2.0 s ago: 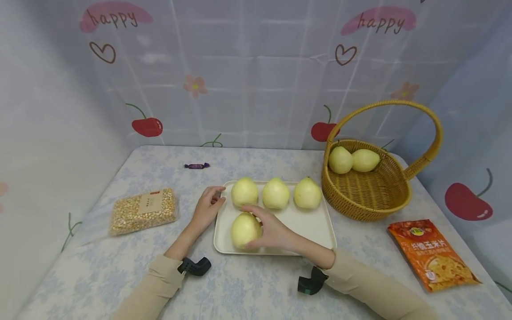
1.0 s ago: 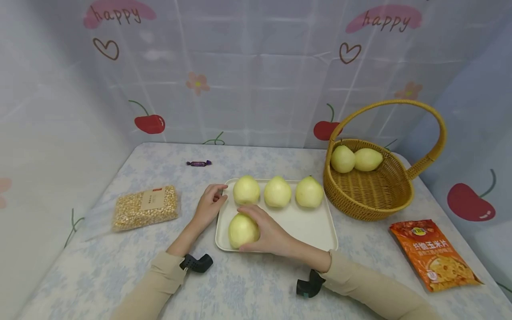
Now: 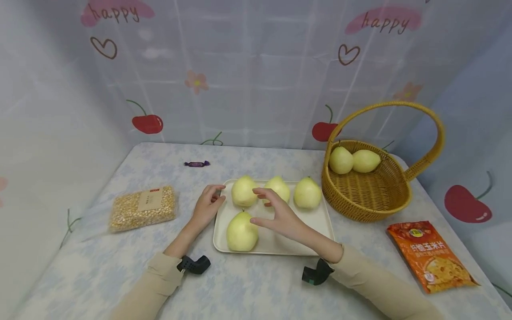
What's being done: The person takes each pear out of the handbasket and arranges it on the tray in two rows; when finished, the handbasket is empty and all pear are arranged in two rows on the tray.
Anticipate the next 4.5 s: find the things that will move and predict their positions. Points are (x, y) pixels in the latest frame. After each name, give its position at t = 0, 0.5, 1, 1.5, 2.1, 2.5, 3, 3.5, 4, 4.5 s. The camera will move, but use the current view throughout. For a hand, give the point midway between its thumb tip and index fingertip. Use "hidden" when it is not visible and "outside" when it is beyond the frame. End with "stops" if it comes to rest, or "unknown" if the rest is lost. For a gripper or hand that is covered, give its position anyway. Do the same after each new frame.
right hand: (254, 204) (302, 173) (345, 146) (353, 134) (348, 141) (348, 144) (341, 151) (341, 151) (350, 149) (341, 158)

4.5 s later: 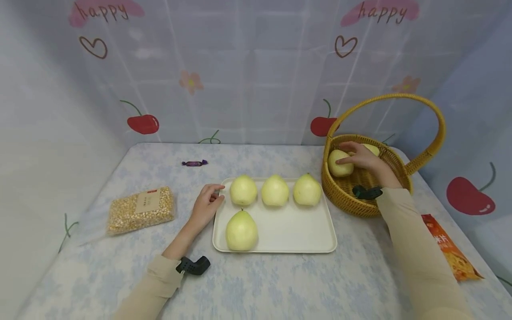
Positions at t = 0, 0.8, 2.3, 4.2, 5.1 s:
pale yellow-green pear: (341, 164) (340, 164) (349, 160) (280, 232) (280, 233)
right hand: (341, 153) (339, 157) (352, 150) (278, 225) (279, 224)

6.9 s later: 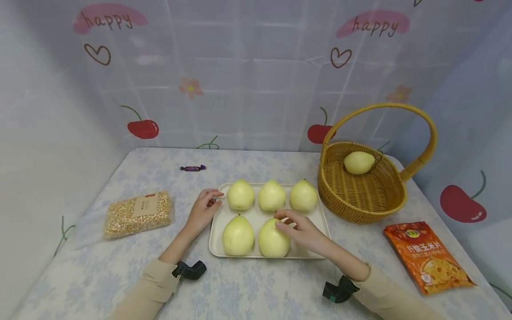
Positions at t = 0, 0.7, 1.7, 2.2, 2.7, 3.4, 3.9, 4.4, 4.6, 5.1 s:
pale yellow-green pear: (358, 163) (358, 163) (358, 163) (357, 163) (358, 163) (356, 163) (350, 163) (348, 162) (349, 160) (344, 161)
right hand: (277, 220) (305, 190) (361, 140) (364, 141) (365, 144) (362, 149) (356, 156) (357, 157) (360, 156) (350, 158)

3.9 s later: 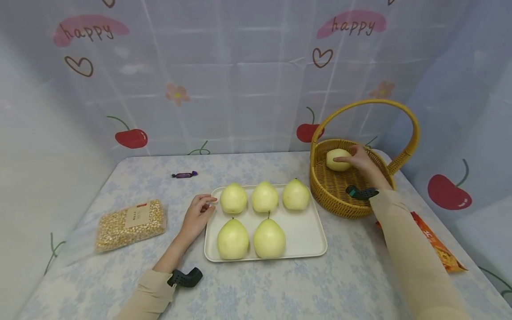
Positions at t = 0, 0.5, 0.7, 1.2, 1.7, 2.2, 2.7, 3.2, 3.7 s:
pale yellow-green pear: (339, 160) (337, 159) (338, 157) (333, 158) (332, 161) (331, 164) (334, 155) (335, 165) (318, 211)
right hand: (344, 153) (346, 154) (349, 152) (339, 155) (333, 157) (331, 158) (336, 148) (335, 159) (317, 206)

